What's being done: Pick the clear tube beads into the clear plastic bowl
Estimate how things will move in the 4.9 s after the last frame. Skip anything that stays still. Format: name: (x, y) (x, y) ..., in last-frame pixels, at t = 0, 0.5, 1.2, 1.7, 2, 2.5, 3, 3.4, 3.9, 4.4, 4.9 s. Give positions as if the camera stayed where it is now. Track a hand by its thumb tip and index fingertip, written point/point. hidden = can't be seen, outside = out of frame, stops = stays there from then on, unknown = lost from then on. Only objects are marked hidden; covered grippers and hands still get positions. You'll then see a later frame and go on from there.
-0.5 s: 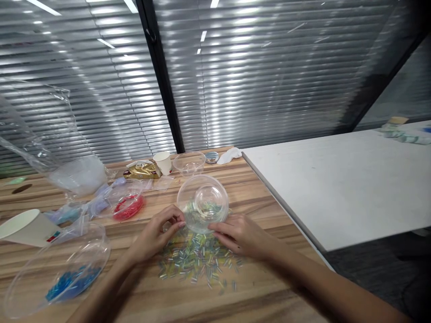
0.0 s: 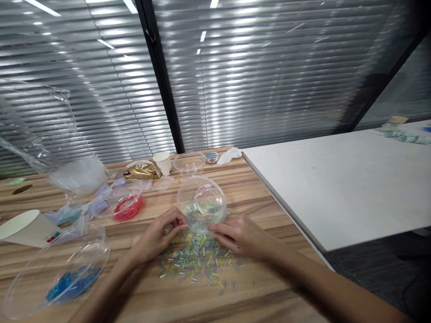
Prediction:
left hand: (186, 225)/(186, 230) (187, 226)/(187, 230) (187, 227)/(187, 231) (188, 229)/(187, 232) stops

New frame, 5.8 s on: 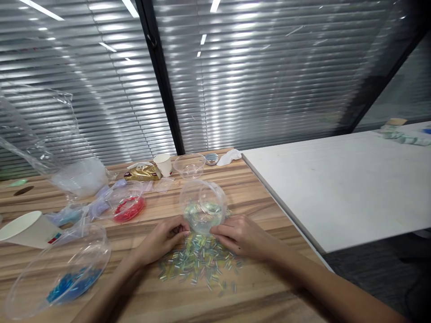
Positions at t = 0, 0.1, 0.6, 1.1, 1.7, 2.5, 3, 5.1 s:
clear plastic bowl: (203, 207) (204, 207) (204, 208) (203, 208) (202, 208) (203, 205) (203, 205) (211, 194)
right hand: (218, 236)/(213, 236) (218, 236)/(213, 236) (217, 237)/(213, 237) (218, 237)/(213, 238) (218, 238)/(214, 239) (219, 236)/(210, 235) (218, 234)/(211, 234) (222, 221)/(217, 221)

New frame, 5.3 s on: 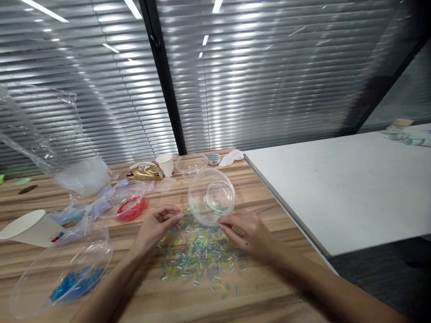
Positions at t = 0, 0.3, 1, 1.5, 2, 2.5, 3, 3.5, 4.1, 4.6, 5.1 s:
clear plastic bowl: (211, 197) (205, 207) (199, 216) (198, 216) (202, 210) (215, 196) (202, 212) (230, 184) (225, 187) (223, 190) (212, 199)
left hand: (184, 216)/(179, 213) (178, 214)/(180, 212) (189, 227)/(196, 225) (187, 225)/(193, 219) (182, 219)/(187, 216) (177, 213)/(182, 212) (182, 217)/(183, 214) (191, 205)/(198, 204) (190, 210)/(195, 212) (190, 207)/(190, 205) unknown
right hand: (224, 226)/(218, 227) (221, 237)/(216, 239) (217, 247)/(213, 247) (217, 248)/(213, 250) (218, 242)/(214, 242) (224, 225)/(219, 224) (217, 242)/(214, 244) (232, 208)/(228, 207) (229, 211)/(226, 211) (229, 215)/(225, 214) (221, 228)/(217, 227)

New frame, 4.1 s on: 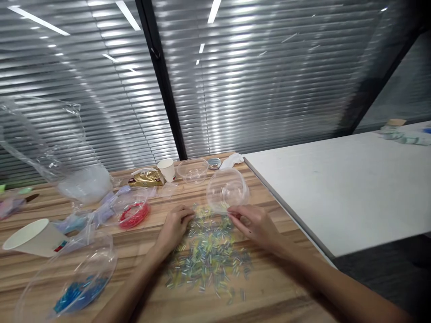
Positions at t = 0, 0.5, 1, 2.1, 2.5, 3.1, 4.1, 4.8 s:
clear plastic bowl: (227, 191) (225, 194) (214, 204) (211, 214) (207, 214) (224, 193) (220, 197) (215, 200)
right hand: (232, 215)/(228, 215) (231, 219)/(227, 218) (225, 232)/(220, 231) (220, 248)/(216, 249) (221, 243)/(216, 245) (232, 220)/(224, 216) (230, 223)/(223, 220) (227, 226)/(219, 224)

